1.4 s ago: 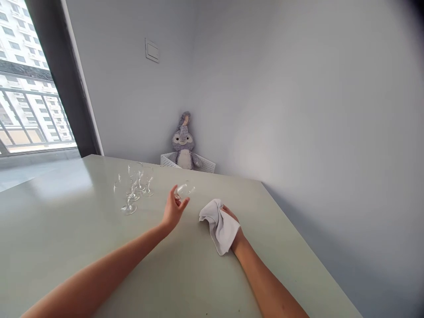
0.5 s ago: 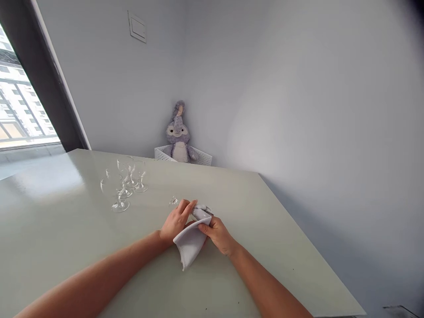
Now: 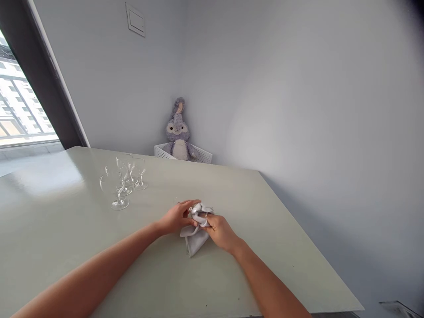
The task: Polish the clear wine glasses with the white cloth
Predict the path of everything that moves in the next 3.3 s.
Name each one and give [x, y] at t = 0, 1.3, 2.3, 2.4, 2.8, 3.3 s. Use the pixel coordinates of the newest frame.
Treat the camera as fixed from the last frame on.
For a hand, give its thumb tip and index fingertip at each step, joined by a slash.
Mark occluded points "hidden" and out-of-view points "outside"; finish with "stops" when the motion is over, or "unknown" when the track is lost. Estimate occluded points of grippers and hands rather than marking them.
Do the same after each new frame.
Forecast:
white cloth: [197, 229] [195, 233] [198, 237] [194, 241] [197, 240] [189, 234]
clear wine glass: [195, 213] [196, 206] [195, 208] [194, 208] [192, 209] [190, 204]
left hand: [196, 220]/[201, 203] [193, 203]/[200, 198] [193, 204]/[199, 203] [193, 203]/[197, 206] [195, 206]/[198, 211] [194, 207]/[191, 219]
right hand: [200, 226]/[195, 226] [206, 215]/[199, 219] [207, 214]/[199, 218] [204, 216]/[199, 217] [207, 213]/[199, 214] [205, 216]/[197, 216]

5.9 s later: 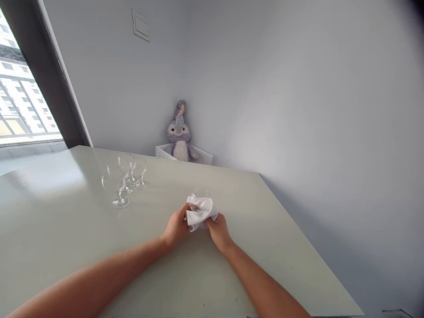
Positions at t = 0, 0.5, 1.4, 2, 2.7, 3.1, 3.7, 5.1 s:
white cloth: [201, 211] [163, 248] [163, 248] [163, 248] [163, 248] [163, 248] [165, 237] [192, 220]
clear wine glass: [199, 210] [173, 185] [246, 186] [253, 184] stops
clear wine glass: [140, 176] [140, 176] [140, 176] [140, 176] [140, 176] [142, 175] [154, 177] [194, 203]
left hand: [194, 215]/[195, 210] [178, 193]/[178, 191] [192, 217]/[200, 210] [173, 197]/[175, 187] [153, 184]/[135, 178] [153, 183]/[136, 175] [163, 181]/[154, 176] [189, 206]/[195, 193]
right hand: [204, 215]/[200, 215] [196, 233]/[193, 213] [238, 187]/[239, 188] [253, 198]/[257, 196] [193, 210]/[192, 210] [197, 213]/[196, 213] [167, 248]/[168, 236] [193, 210]/[189, 213]

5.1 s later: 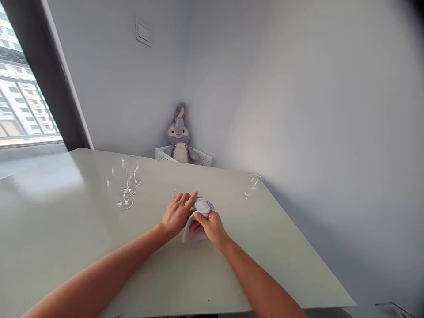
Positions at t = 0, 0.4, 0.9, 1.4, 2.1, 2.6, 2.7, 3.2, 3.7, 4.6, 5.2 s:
white cloth: [197, 219] [204, 217] [206, 218] [208, 219] [211, 194] [211, 211] [202, 208] [202, 225] [182, 219] [193, 243] [193, 243]
clear wine glass: [197, 204] [198, 207] [199, 209] [202, 209] [194, 200] [206, 207] [199, 202] [200, 199] [180, 198] [189, 197] [237, 187]
left hand: [192, 206]/[197, 194] [198, 212]/[197, 206] [195, 212]/[194, 216] [199, 214]/[196, 218] [194, 203]/[194, 213] [199, 213]/[200, 205] [195, 208]/[197, 201] [195, 201]/[200, 196] [186, 194]/[186, 198] [196, 206]/[187, 187] [195, 212]/[193, 197]
right hand: [197, 211]/[192, 213] [206, 214]/[202, 219] [207, 219]/[204, 221] [208, 218]/[205, 219] [209, 212]/[207, 200] [220, 196]/[210, 203] [213, 201]/[204, 203] [207, 204]/[201, 213] [195, 225]/[186, 223] [204, 208]/[206, 203] [231, 194]/[228, 196]

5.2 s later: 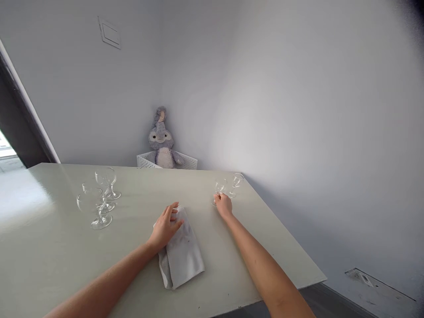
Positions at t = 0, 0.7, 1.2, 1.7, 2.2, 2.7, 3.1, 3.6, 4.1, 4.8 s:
white cloth: [181, 254] [181, 254] [181, 254] [175, 251] [203, 209] [177, 222] [191, 222] [194, 220] [192, 216] [186, 207]
clear wine glass: [94, 208] [94, 208] [94, 208] [93, 208] [160, 198] [174, 207] [185, 215] [187, 213] [181, 221] [177, 216]
left hand: [181, 220]/[179, 205] [179, 220]/[179, 208] [171, 215]/[171, 208] [115, 211]/[93, 210] [161, 202]/[156, 194] [174, 213]/[174, 205] [181, 217]/[186, 206] [185, 219]/[185, 211] [180, 221]/[176, 234] [173, 223]/[175, 226]
right hand: [217, 196]/[215, 198] [223, 189]/[221, 191] [193, 218]/[189, 217] [173, 231]/[169, 234] [213, 196]/[205, 196] [182, 222]/[182, 210] [193, 209]/[189, 221] [194, 214]/[191, 218] [196, 226]/[194, 228] [183, 219]/[176, 217]

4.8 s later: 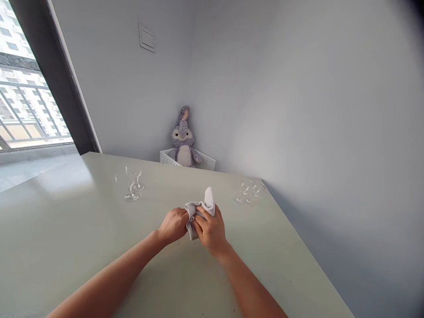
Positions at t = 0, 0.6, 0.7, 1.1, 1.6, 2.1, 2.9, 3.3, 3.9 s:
white cloth: [200, 210] [211, 208] [208, 210] [200, 222] [202, 219] [197, 226] [193, 246] stops
clear wine glass: [191, 216] [203, 214] [201, 212] [199, 205] [191, 211] [189, 210] [198, 222] [228, 195] [232, 189]
left hand: [186, 221]/[188, 224] [198, 220]/[199, 208] [197, 217]/[197, 206] [193, 213]/[199, 205] [191, 207]/[190, 198] [196, 218]/[187, 198] [202, 230]/[196, 206] [199, 224]/[199, 206] [193, 214]/[192, 201]
right hand: [196, 221]/[190, 217] [220, 206]/[212, 204] [216, 209]/[207, 206] [196, 219]/[193, 221] [207, 211]/[205, 215] [193, 220]/[190, 223] [198, 223]/[195, 222] [223, 197]/[222, 197] [229, 198]/[230, 197]

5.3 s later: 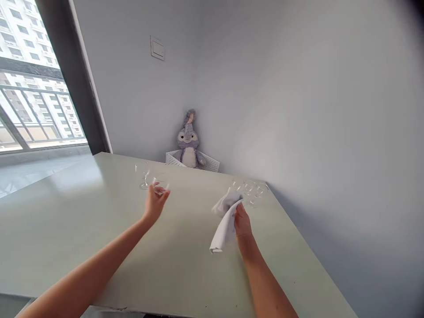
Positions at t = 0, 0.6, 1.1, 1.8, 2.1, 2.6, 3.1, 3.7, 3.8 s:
white cloth: [226, 216] [234, 205] [207, 215] [215, 226] [215, 219] [215, 219] [210, 234] [229, 201] [233, 198]
clear wine glass: [160, 189] [203, 206] [202, 207] [209, 216] [210, 210] [210, 211] [201, 225] [204, 205] [202, 201]
left hand: [169, 192]/[160, 185] [206, 214]/[202, 201] [197, 213]/[201, 201] [207, 220]/[202, 226] [206, 217]/[207, 207] [206, 223]/[208, 209] [203, 230]/[198, 237] [201, 210]/[204, 210] [199, 207]/[201, 205]
right hand: [239, 201]/[234, 199] [245, 200]/[243, 195] [205, 217]/[200, 213] [218, 227]/[214, 231] [219, 209]/[213, 215] [217, 212]/[214, 217] [213, 240]/[211, 240] [229, 206]/[227, 198] [229, 208]/[229, 197]

